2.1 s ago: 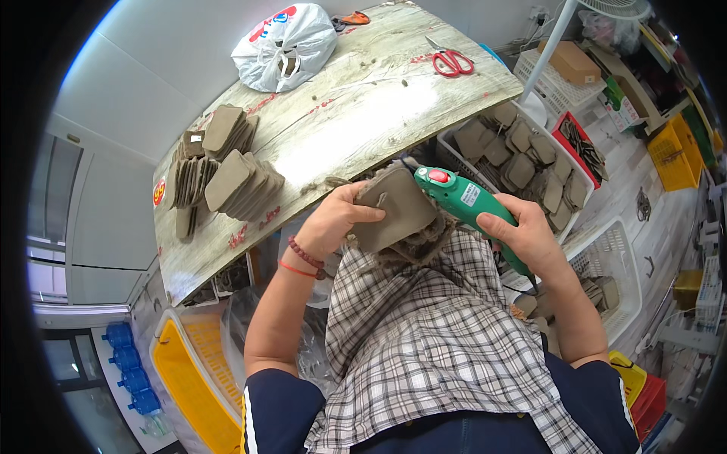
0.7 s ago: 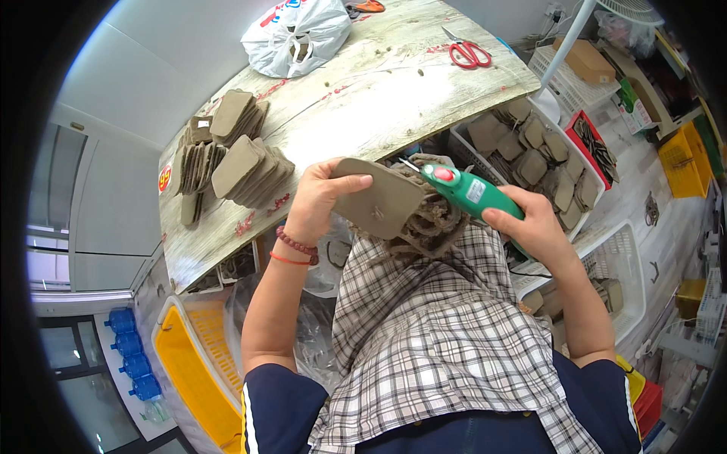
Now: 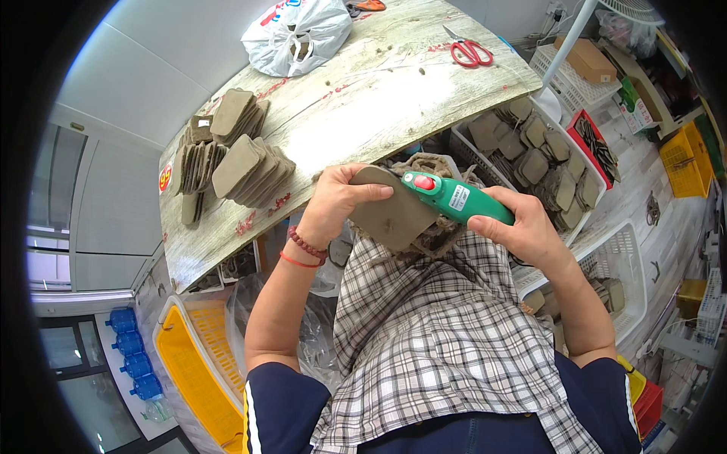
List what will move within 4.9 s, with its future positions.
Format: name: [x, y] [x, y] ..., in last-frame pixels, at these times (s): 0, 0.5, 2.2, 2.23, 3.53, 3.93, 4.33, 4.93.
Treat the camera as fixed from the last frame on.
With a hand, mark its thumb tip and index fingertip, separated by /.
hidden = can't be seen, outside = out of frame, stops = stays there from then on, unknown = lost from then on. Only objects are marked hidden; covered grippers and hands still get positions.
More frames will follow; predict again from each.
green electric fabric cutter: [457, 200] [466, 197] [505, 181] [504, 180] [426, 72] stops
taupe fabric pad: [392, 209] [347, 171] [243, 161] [244, 159] hidden hidden hidden hidden
stack of smooth taupe fabric pads: [254, 174] [254, 174] [263, 167] [263, 166] [229, 116] [275, 91] [271, 86] [271, 86]
stack of furry brown fabric pads: hidden hidden hidden hidden hidden [569, 317] [545, 305] [541, 300]
left hand: [388, 191]/[390, 181] [326, 169]/[323, 158] [257, 194]/[234, 156] [261, 197]/[237, 157] [238, 103]/[213, 88] [399, 109]/[398, 95] [518, 120]/[474, 113] [493, 111]/[453, 105]
right hand: [471, 224]/[473, 205] [475, 220]/[477, 208] [511, 194]/[507, 198] [510, 193]/[507, 198] [512, 139]/[526, 120] [569, 303]/[564, 309] [548, 298]/[557, 317] [547, 291]/[548, 312]

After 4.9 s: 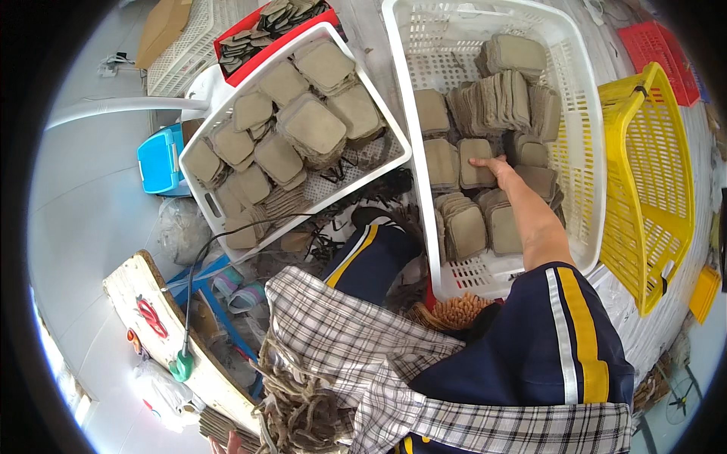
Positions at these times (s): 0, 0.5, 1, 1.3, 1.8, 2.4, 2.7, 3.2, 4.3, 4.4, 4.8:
green electric fabric cutter: [182, 364] [182, 364] [182, 364] [182, 364] [182, 364] [182, 364] [167, 349] [162, 334] [311, 453] outside outside
stack of furry brown fabric pads: [476, 163] [473, 160] [489, 150] [317, 369] outside [243, 452] outside stops
taupe fur-backed fabric pad: hidden hidden hidden hidden [230, 424] [219, 393] [220, 417] [220, 411] outside outside [264, 450]
left hand: outside/[236, 439] [242, 446]/[238, 435] outside [239, 452]/[243, 406] [252, 434]/[228, 418] [232, 411]/[207, 404] [237, 415]/[217, 421] [240, 416]/[218, 414] outside/[251, 450] outside/[251, 449] outside/[261, 446]
right hand: [470, 159]/[495, 156] [466, 156]/[486, 155] [477, 160]/[516, 142] [362, 307]/[355, 335] [248, 404]/[242, 437] [225, 380]/[192, 365] [181, 352]/[157, 349] [177, 344]/[166, 322] outside/[322, 445] outside/[322, 446] outside/[318, 450]

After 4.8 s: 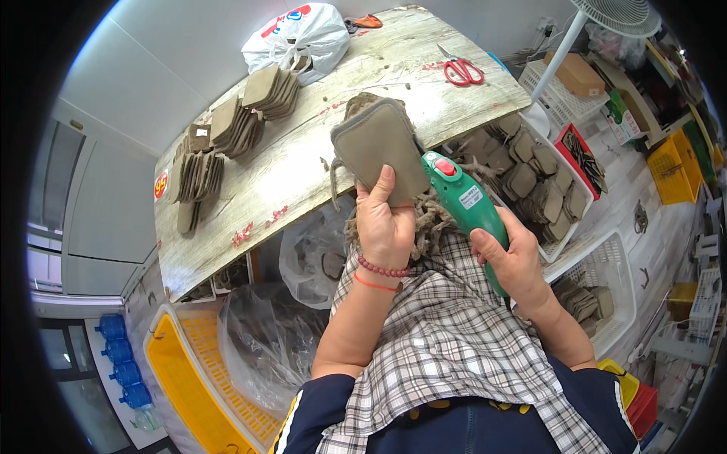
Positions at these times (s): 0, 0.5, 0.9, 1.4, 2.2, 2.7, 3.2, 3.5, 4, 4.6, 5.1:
green electric fabric cutter: [466, 202] [477, 193] [481, 210] [469, 224] [460, 235] [448, 238] [437, 198] [425, 219] [419, 212] [471, 193] [474, 193]
taupe fur-backed fabric pad: [381, 153] [397, 177] [386, 192] [393, 214] [360, 229] [379, 247] [349, 215] [318, 198] [326, 193] [263, 183] [265, 186]
left hand: [384, 168]/[372, 153] [399, 192]/[390, 176] [376, 202]/[374, 183] [384, 226]/[385, 197] [352, 210]/[348, 202] [380, 234]/[377, 200] [338, 205]/[331, 176] [301, 196]/[293, 186] [311, 196]/[291, 180] [282, 165]/[267, 154] [373, 141]/[355, 113]
right hand: [472, 234]/[474, 217] [485, 221]/[483, 215] [497, 237]/[492, 224] [483, 253]/[485, 229] [477, 256]/[474, 245] [466, 261]/[463, 246] [449, 221]/[448, 218] [439, 241]/[440, 231] [433, 236]/[432, 230] [474, 219]/[478, 208] [477, 217]/[478, 209]

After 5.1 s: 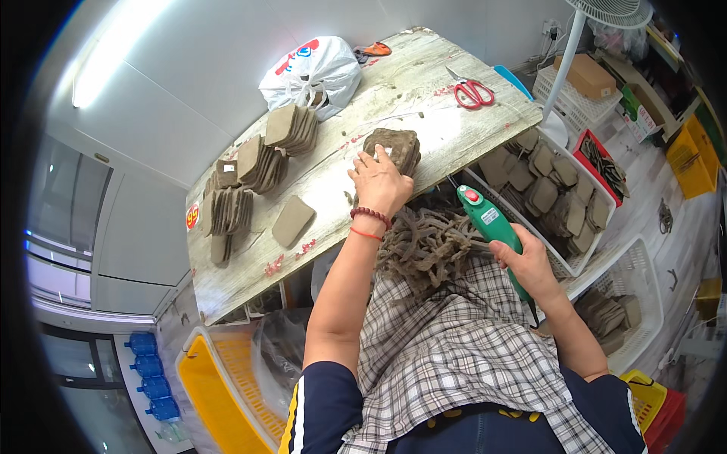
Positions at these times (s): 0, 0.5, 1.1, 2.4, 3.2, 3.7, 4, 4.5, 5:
green electric fabric cutter: [490, 221] [486, 212] [463, 222] [481, 208] [482, 237] [477, 238] [479, 251] [470, 260] [443, 257]
taupe fur-backed fabric pad: [390, 151] [384, 145] [329, 168] [407, 195] [404, 228] [406, 250] [381, 251] [387, 265] [385, 284]
left hand: [393, 174]/[373, 147] [378, 161]/[369, 150] [341, 182]/[332, 169] [418, 212]/[415, 197] [398, 243]/[396, 216] [394, 260]/[395, 231] [369, 237]/[372, 226] [381, 246]/[383, 236] [388, 266]/[393, 256]
right hand: [492, 245]/[495, 235] [488, 237]/[491, 227] [470, 243]/[474, 235] [486, 226]/[487, 225] [494, 260]/[496, 244] [489, 255]/[490, 256] [492, 267]/[493, 266] [483, 277]/[484, 270] [456, 274]/[459, 265]

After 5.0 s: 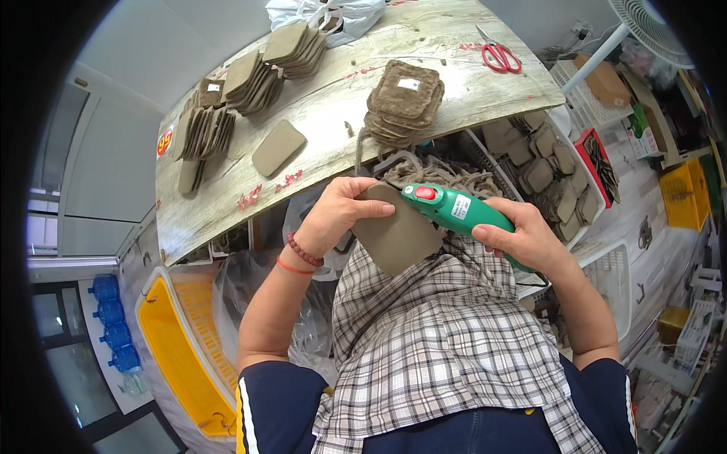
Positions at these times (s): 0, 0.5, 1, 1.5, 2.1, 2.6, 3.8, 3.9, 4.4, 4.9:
green electric fabric cutter: [458, 210] [489, 190] [512, 192] [492, 178] [505, 176] [522, 162] [505, 200] [504, 201] [502, 219] [480, 215]
taupe fur-backed fabric pad: [395, 229] [280, 139] stops
taupe fur-backed fabric pad: [406, 90] [406, 90] [397, 75] [381, 78] [418, 95] [440, 133] [423, 193] [420, 192] [401, 187] [410, 212]
left hand: [391, 210]/[397, 199] [275, 141]/[253, 130] [391, 93]/[388, 83] [377, 96]/[376, 84] [419, 118]/[418, 104] [437, 154]/[434, 132] [405, 196]/[410, 169] [403, 192]/[407, 166] [385, 166]/[387, 157] [402, 192]/[405, 182]
right hand: [474, 231]/[472, 223] [501, 206]/[496, 211] [522, 210]/[514, 216] [499, 203]/[495, 198] [510, 200]/[504, 192] [529, 186]/[520, 185] [519, 220]/[512, 226] [520, 220]/[512, 227] [515, 239]/[510, 239] [495, 236]/[493, 229]

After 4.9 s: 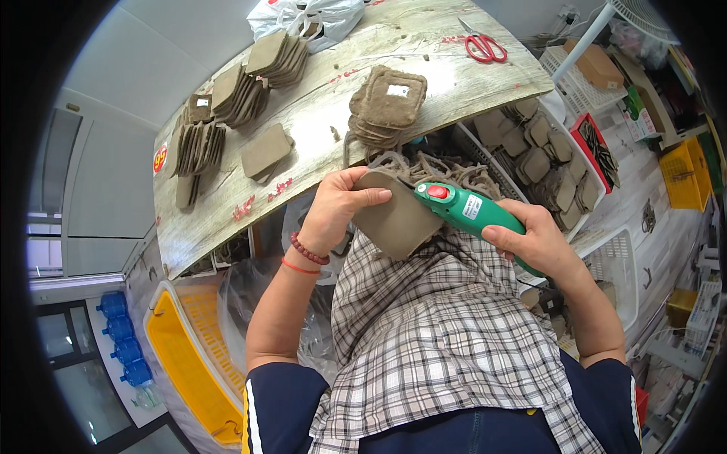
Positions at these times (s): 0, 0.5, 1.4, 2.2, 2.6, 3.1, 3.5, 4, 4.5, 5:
green electric fabric cutter: [469, 211] [436, 199] [496, 188] [501, 182] [483, 194] [479, 187] [487, 186] [496, 176] [508, 191] [492, 206]
taupe fur-backed fabric pad: [395, 213] [384, 232] [267, 144] stops
taupe fur-backed fabric pad: [393, 96] [393, 96] [395, 87] [391, 99] [352, 113] [368, 102] [394, 116] [423, 145] [417, 166] [418, 195]
left hand: [388, 194]/[390, 183] [378, 203]/[380, 193] [390, 108]/[378, 86] [369, 132]/[388, 99] [338, 144]/[343, 139] [369, 127]/[359, 112] [397, 141]/[382, 121] [422, 169]/[412, 148] [398, 182]/[397, 150] [402, 207]/[411, 172]
right hand: [485, 232]/[485, 224] [456, 218]/[456, 210] [504, 207]/[500, 209] [502, 204]/[502, 197] [486, 217]/[486, 207] [486, 218]/[484, 202] [494, 216]/[492, 200] [504, 201]/[500, 192] [521, 219]/[515, 209] [504, 233]/[505, 217]

